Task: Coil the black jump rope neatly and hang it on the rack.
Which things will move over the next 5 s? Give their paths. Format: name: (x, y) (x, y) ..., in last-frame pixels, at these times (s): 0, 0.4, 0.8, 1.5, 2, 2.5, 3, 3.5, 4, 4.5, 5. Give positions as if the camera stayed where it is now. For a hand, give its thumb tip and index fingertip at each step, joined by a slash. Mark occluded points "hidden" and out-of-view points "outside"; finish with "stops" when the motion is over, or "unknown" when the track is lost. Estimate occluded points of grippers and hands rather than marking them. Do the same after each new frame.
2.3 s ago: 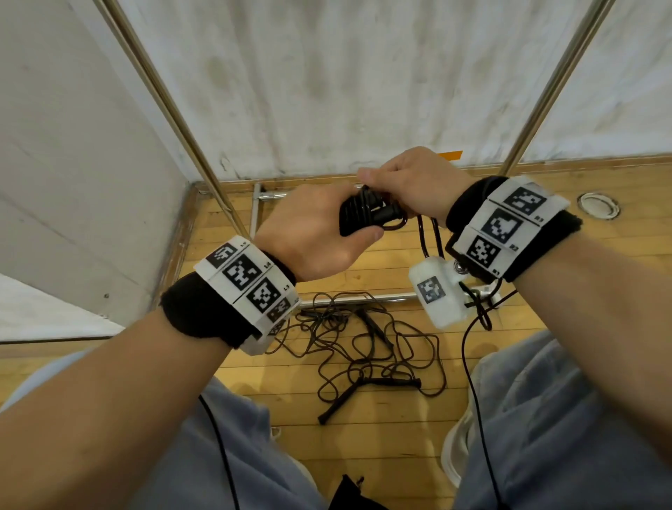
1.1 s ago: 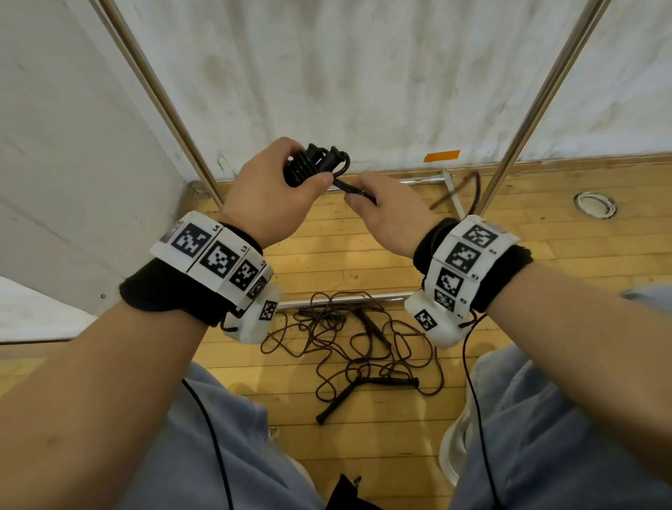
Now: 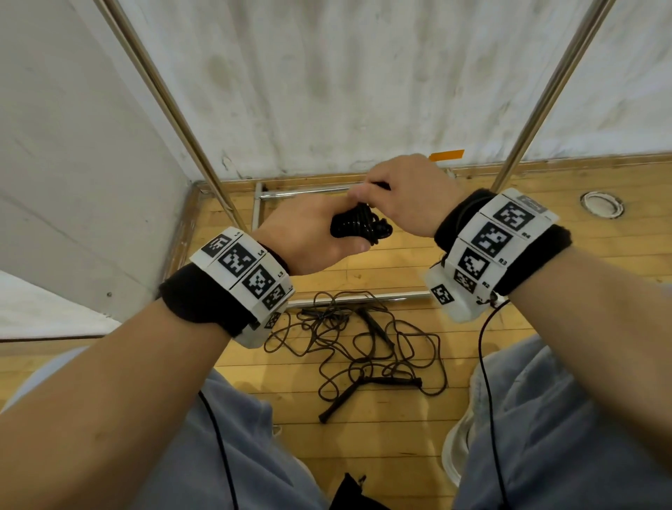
black jump rope: (359, 223) (354, 207) (336, 179) (331, 205) (328, 193) (336, 173) (358, 179) (331, 165) (330, 153) (332, 159) (328, 150)
left hand: (370, 240)/(369, 208) (377, 216)/(363, 215) (360, 163)/(337, 167) (340, 178)/(327, 174) (348, 203)/(340, 176) (347, 178)/(328, 148) (381, 177)/(349, 126) (365, 172)/(332, 144) (348, 155)/(331, 123) (356, 161)/(334, 134) (339, 140)/(323, 132)
right hand: (348, 185)/(373, 209) (339, 166)/(365, 196) (353, 169)/(348, 179) (353, 196)/(345, 211) (354, 206)/(336, 202) (363, 186)/(346, 185) (394, 179)/(371, 176) (364, 154)/(351, 175) (371, 160)/(343, 148) (356, 158)/(345, 162) (361, 154)/(348, 155)

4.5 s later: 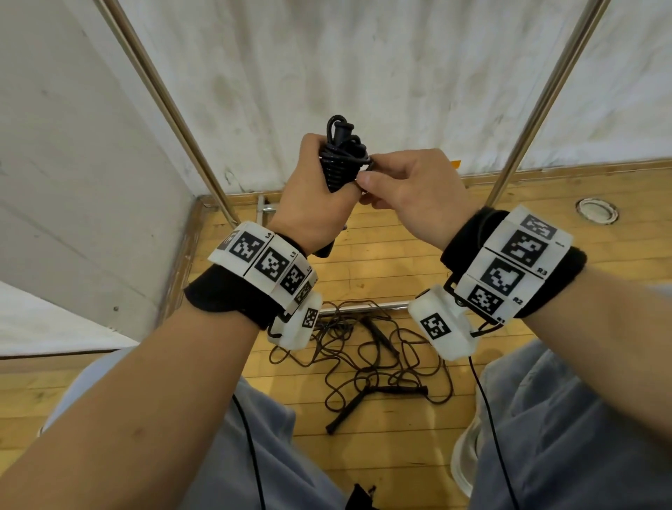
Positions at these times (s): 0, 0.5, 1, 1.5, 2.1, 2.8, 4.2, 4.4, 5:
black jump rope: (339, 174) (335, 165) (340, 191) (338, 202) (346, 209) (345, 211) (345, 211) (347, 213) (343, 183)
left hand: (362, 175)/(341, 150) (345, 156)/(330, 149) (369, 183)/(344, 172) (358, 175)/(350, 169) (360, 184)/(361, 173) (355, 186)/(356, 169) (341, 168)/(348, 178) (353, 170)/(358, 180) (344, 174)/(341, 160)
right hand: (362, 172)/(352, 176) (367, 169)/(354, 169) (371, 181)/(364, 169) (385, 148)/(376, 152) (373, 175)/(376, 170) (372, 177)/(375, 178) (356, 198)/(361, 186) (360, 194)/(364, 192) (358, 173)/(355, 184)

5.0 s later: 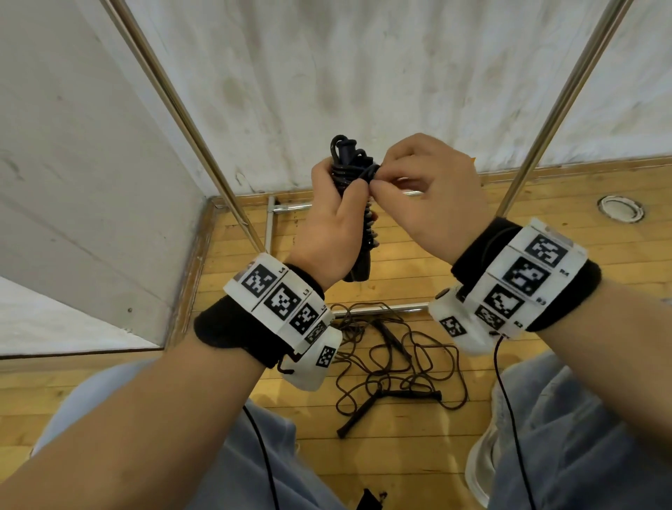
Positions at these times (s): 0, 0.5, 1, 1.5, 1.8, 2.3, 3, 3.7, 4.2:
black jump rope: (355, 187) (361, 178) (352, 183) (360, 202) (344, 179) (370, 169) (370, 202) (350, 32) outside
left hand: (357, 178)/(353, 163) (376, 176)/(377, 155) (374, 166)/(368, 174) (367, 159)/(374, 165) (385, 158)/(371, 173) (404, 152)/(395, 163) (385, 168)/(385, 153) outside unknown
right hand: (371, 177)/(368, 188) (411, 152)/(412, 170) (394, 170)/(384, 184) (402, 161)/(391, 178) (395, 148)/(380, 165) (409, 124)/(398, 155) (418, 93)/(403, 112) outside unknown

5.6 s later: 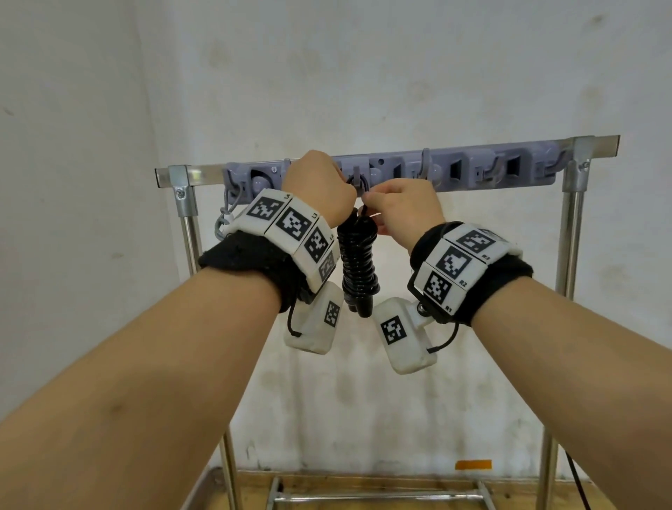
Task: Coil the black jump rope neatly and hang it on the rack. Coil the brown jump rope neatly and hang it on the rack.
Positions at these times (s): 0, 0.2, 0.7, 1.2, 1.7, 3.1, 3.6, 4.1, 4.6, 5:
left hand: (340, 184)/(343, 191) (338, 168)/(344, 168) outside outside outside (310, 501)/outside (311, 481)/(312, 503) outside outside (311, 476)/(319, 498)
right hand: (363, 196)/(359, 201) (379, 202)/(374, 196) (367, 496)/(369, 507) outside outside outside outside (391, 506)/outside outside outside

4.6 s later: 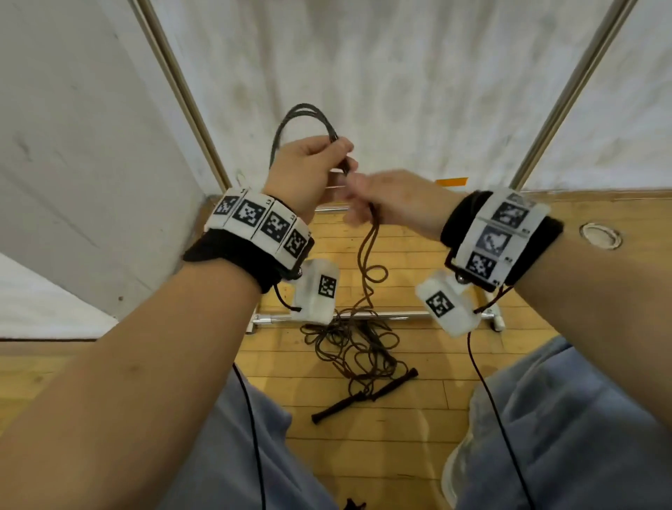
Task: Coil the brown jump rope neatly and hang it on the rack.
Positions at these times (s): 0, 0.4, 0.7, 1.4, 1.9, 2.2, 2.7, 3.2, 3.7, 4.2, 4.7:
brown jump rope: (368, 263) (352, 264) (360, 260) (349, 233) (365, 246) (375, 237) (351, 236) (358, 243) (371, 230) (348, 218) (366, 226)
left hand: (344, 144)/(354, 151) (299, 109)/(311, 139) (374, 221)/(375, 228) (339, 147)/(350, 158) (369, 171)/(374, 188) (383, 219)/(392, 221) (337, 152)/(341, 154) (334, 118)/(353, 171) (358, 190)/(362, 213) (306, 147)/(323, 164) (373, 202)/(380, 223)
right hand: (342, 178)/(340, 203) (348, 188)/(351, 209) (375, 132)/(374, 153) (329, 243)/(329, 247) (359, 192)/(367, 213) (400, 126)/(399, 154) (327, 249)/(325, 247) (350, 175)/(355, 210) (394, 145)/(390, 152) (336, 239)/(337, 245) (390, 163)/(383, 171)

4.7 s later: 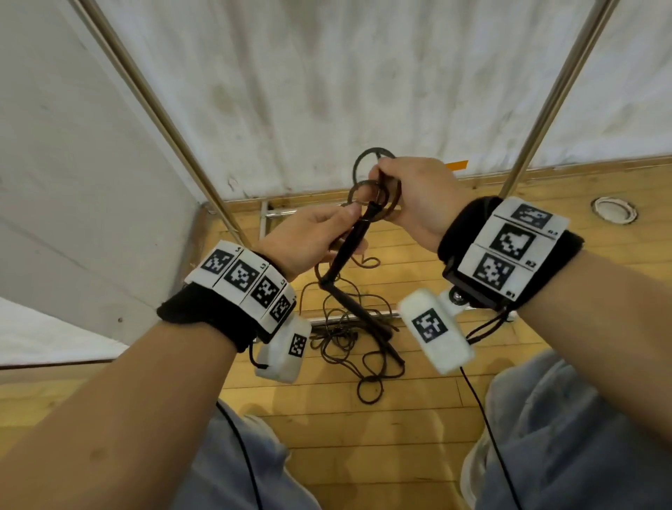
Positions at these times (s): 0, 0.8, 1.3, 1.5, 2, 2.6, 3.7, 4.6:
brown jump rope: (352, 240) (405, 213) (382, 227) (379, 234) (373, 229) (375, 220) (334, 238) (377, 250)
left hand: (361, 208)/(370, 231) (275, 181)/(284, 181) (367, 182)/(371, 196) (374, 198)/(370, 197) (385, 189)/(379, 190) (358, 178)/(352, 213) (314, 178)/(320, 183) (358, 233)/(362, 221)
right hand: (376, 165)/(368, 175) (410, 144)/(406, 156) (354, 173)/(354, 190) (360, 173)/(355, 186) (394, 150)/(388, 155) (397, 144)/(387, 166) (338, 176)/(330, 206) (361, 173)/(386, 214)

